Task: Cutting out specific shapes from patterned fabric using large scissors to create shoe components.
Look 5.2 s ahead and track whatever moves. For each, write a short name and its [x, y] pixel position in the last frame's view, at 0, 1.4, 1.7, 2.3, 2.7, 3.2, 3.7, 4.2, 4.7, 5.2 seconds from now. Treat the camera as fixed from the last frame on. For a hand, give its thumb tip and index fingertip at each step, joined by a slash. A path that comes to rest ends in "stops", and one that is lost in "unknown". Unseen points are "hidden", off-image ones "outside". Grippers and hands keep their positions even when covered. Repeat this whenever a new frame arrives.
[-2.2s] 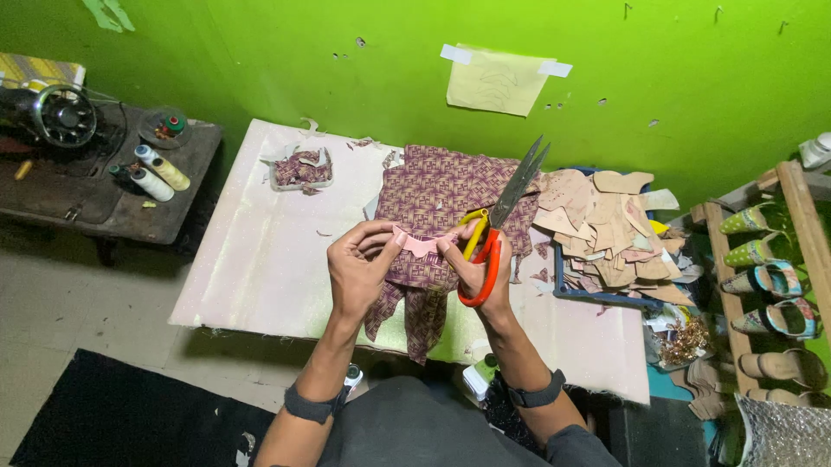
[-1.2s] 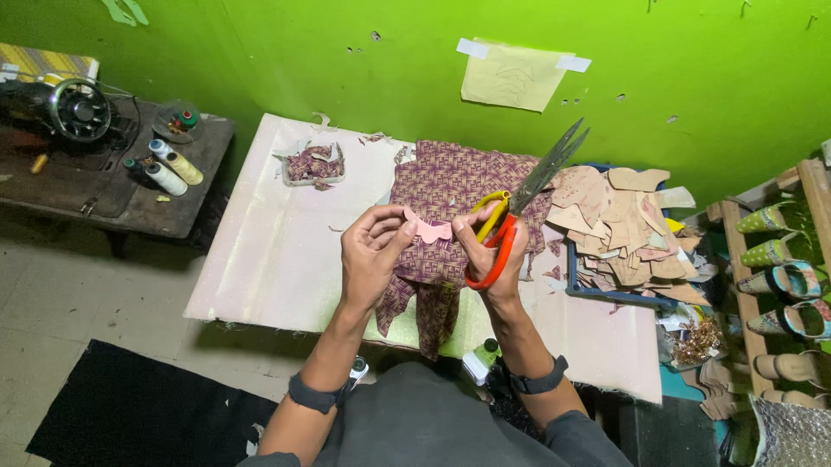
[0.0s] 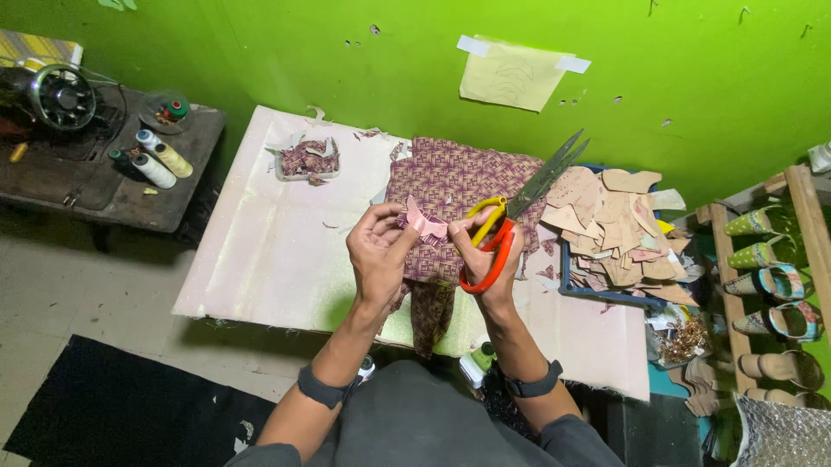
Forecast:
large scissors with orange and yellow handles: [514, 210] [504, 219] [504, 219] [506, 221] [504, 220] [499, 231] [475, 302] [464, 306] stops
pink template with patterned fabric piece: [426, 226] [421, 225] [421, 226] [423, 229] [420, 228] [410, 228] [406, 229] [417, 238] stops
left hand: [418, 225]/[407, 207] [426, 235]/[420, 203] [426, 236]/[424, 209] [410, 225]/[417, 208] [427, 239]/[417, 204] [420, 241]/[408, 201] [412, 246]/[413, 201] [425, 255]/[431, 211] stops
right hand: [454, 226]/[475, 221] [449, 244]/[469, 236] [449, 243]/[470, 235] [452, 244]/[471, 237] [448, 244]/[469, 235] [447, 264]/[466, 253] [467, 322]/[472, 319] [463, 332]/[464, 322] [469, 337]/[472, 328] [459, 339]/[467, 330]

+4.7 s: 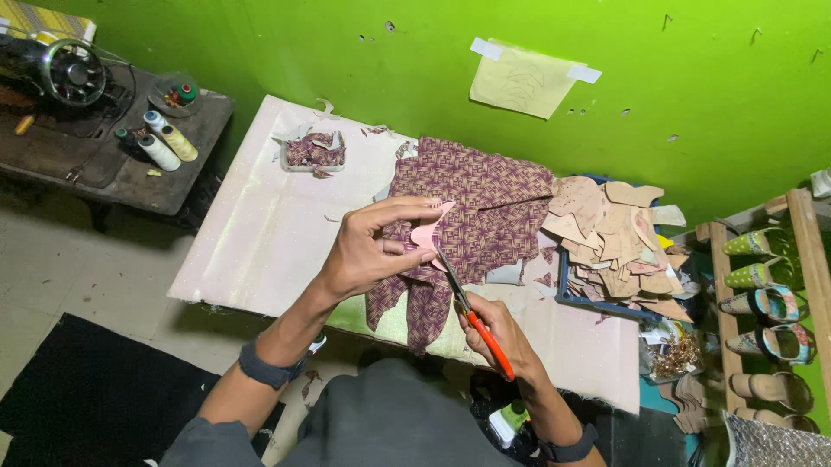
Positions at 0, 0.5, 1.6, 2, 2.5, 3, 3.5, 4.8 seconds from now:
large scissors with orange and yellow handles: [466, 306] [465, 310] [465, 309] [465, 308] [462, 306] [516, 249] [517, 237] [476, 325]
pink template with patterned fabric piece: [425, 235] [426, 235] [434, 247] [436, 250] [433, 251] [433, 264] [436, 274] [393, 261]
left hand: [430, 254]/[439, 210] [431, 253]/[439, 208] [437, 266]/[446, 220] [441, 271]/[449, 222] [439, 271]/[447, 223] [431, 285]/[444, 239] [436, 291]/[454, 250] [417, 254]/[417, 253]
right hand: [468, 335]/[470, 328] [456, 337]/[464, 329] [461, 344]/[464, 325] [464, 345]/[458, 319] [459, 343]/[462, 320] [475, 270]/[486, 264] [466, 259]/[481, 257] [480, 355]/[487, 344]

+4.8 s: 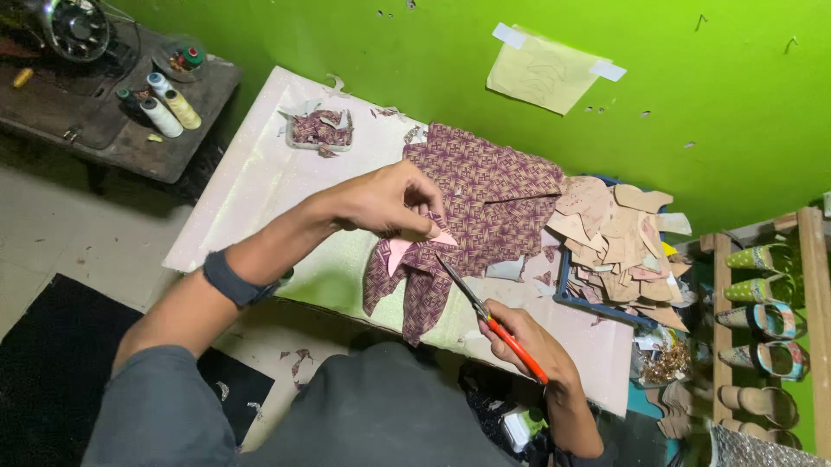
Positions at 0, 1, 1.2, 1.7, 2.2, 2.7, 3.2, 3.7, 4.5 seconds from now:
pink template with patterned fabric piece: [410, 240] [415, 259] [416, 259] [422, 263] [426, 266] [428, 271] [429, 276] [431, 284] [438, 254]
left hand: [435, 235]/[434, 234] [442, 263]/[437, 262] [442, 264]/[438, 263] [447, 269]/[442, 265] [453, 277]/[448, 270] [454, 280]/[448, 275] [457, 289]/[452, 282] [458, 293]/[453, 286] [457, 245]/[460, 242]
right hand: [487, 342]/[491, 332] [505, 354]/[486, 344] [505, 355]/[494, 345] [512, 360]/[500, 349] [513, 363]/[497, 348] [514, 363]/[493, 349] [510, 364]/[493, 344] [510, 365]/[489, 340] [493, 363]/[497, 316]

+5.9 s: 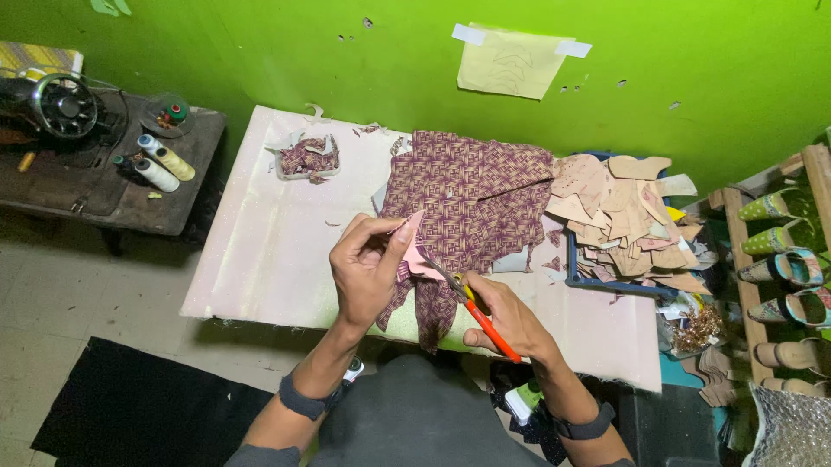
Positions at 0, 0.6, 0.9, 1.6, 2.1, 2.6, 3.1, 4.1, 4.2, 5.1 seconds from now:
large scissors with orange and yellow handles: [465, 297] [460, 286] [461, 286] [455, 289] [450, 287] [448, 282] [498, 239] [564, 209] [566, 209] [548, 210]
pink template with patterned fabric piece: [412, 254] [407, 255] [408, 254] [412, 255] [412, 256] [418, 248] [432, 247] [488, 222] [489, 222] [502, 243]
left hand: [408, 233]/[405, 223] [401, 236]/[397, 222] [400, 234]/[394, 220] [402, 240]/[396, 239] [402, 240]/[393, 240] [404, 236]/[396, 243] [426, 229]/[416, 225] [472, 219]/[462, 210] [474, 220]/[462, 210] [499, 251]/[497, 223]
right hand: [464, 340]/[462, 298] [461, 337]/[472, 287] [458, 336]/[473, 284] [450, 336]/[462, 289] [446, 335]/[460, 289] [445, 335]/[452, 299] [456, 280]/[472, 248] [512, 223]/[529, 219] [514, 223]/[531, 218] [508, 231]/[528, 221]

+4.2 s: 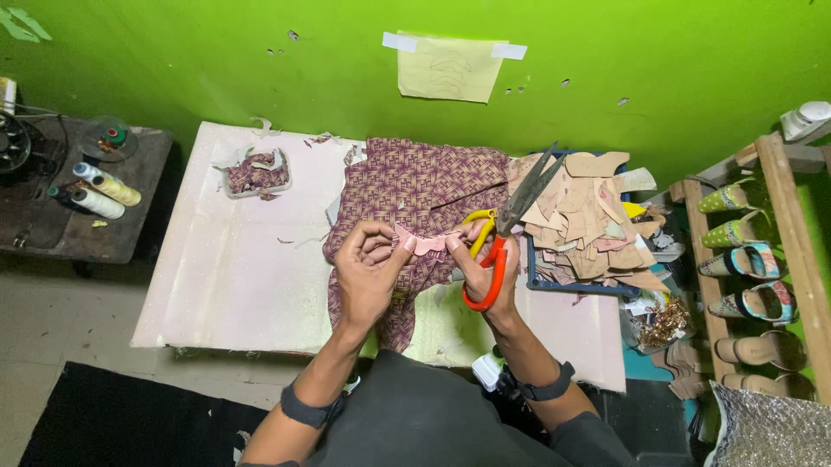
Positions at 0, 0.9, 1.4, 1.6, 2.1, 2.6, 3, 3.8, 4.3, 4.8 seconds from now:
large scissors with orange and yellow handles: [505, 224] [487, 226] [496, 225] [492, 228] [483, 233] [483, 232] [493, 222] [488, 221] [489, 222] [483, 226]
pink template with patterned fabric piece: [426, 244] [440, 265] [444, 276] [444, 279] [444, 281] [443, 280] [438, 251] [441, 248] stops
left hand: [409, 243]/[397, 233] [436, 275]/[434, 244] [422, 288]/[449, 258] [420, 285]/[447, 261] [420, 294]/[444, 265] [429, 300]/[447, 263] [422, 270]/[433, 237] [428, 264]/[437, 226] [435, 261]/[407, 210] [438, 262]/[437, 248]

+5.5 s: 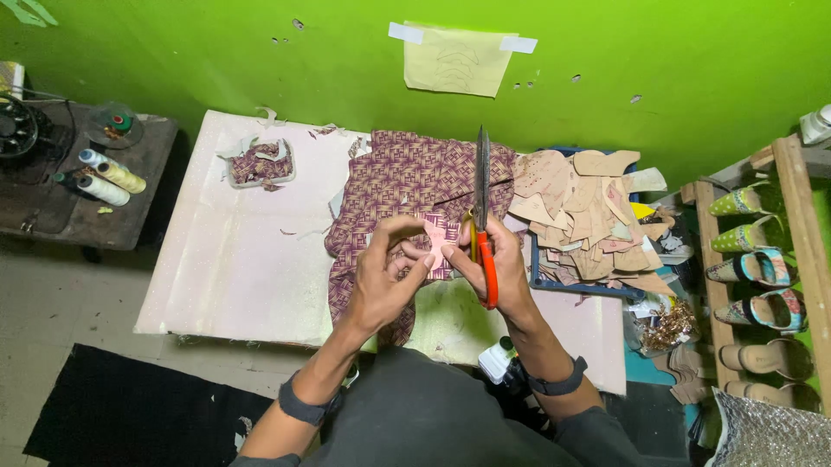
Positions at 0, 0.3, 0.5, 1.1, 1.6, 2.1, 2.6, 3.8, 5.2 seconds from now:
large scissors with orange and yellow handles: [480, 222] [483, 220] [484, 218] [478, 217] [474, 219] [475, 219] [475, 219] [490, 220] [500, 210]
pink template with patterned fabric piece: [438, 241] [440, 243] [443, 244] [442, 244] [442, 242] [439, 241] [437, 239] [420, 205] [421, 203]
left hand: [429, 257]/[422, 221] [426, 266]/[439, 230] [420, 271]/[441, 228] [417, 270]/[441, 226] [420, 270]/[438, 225] [422, 271]/[437, 226] [426, 268]/[435, 220] [413, 243]/[403, 187] [420, 241]/[402, 187]
right hand: [445, 249]/[464, 243] [447, 248]/[465, 243] [450, 247]/[468, 238] [449, 244]/[467, 236] [446, 244]/[464, 235] [444, 242]/[462, 233] [445, 242]/[462, 234] [456, 237]/[479, 234] [440, 233]/[460, 221]

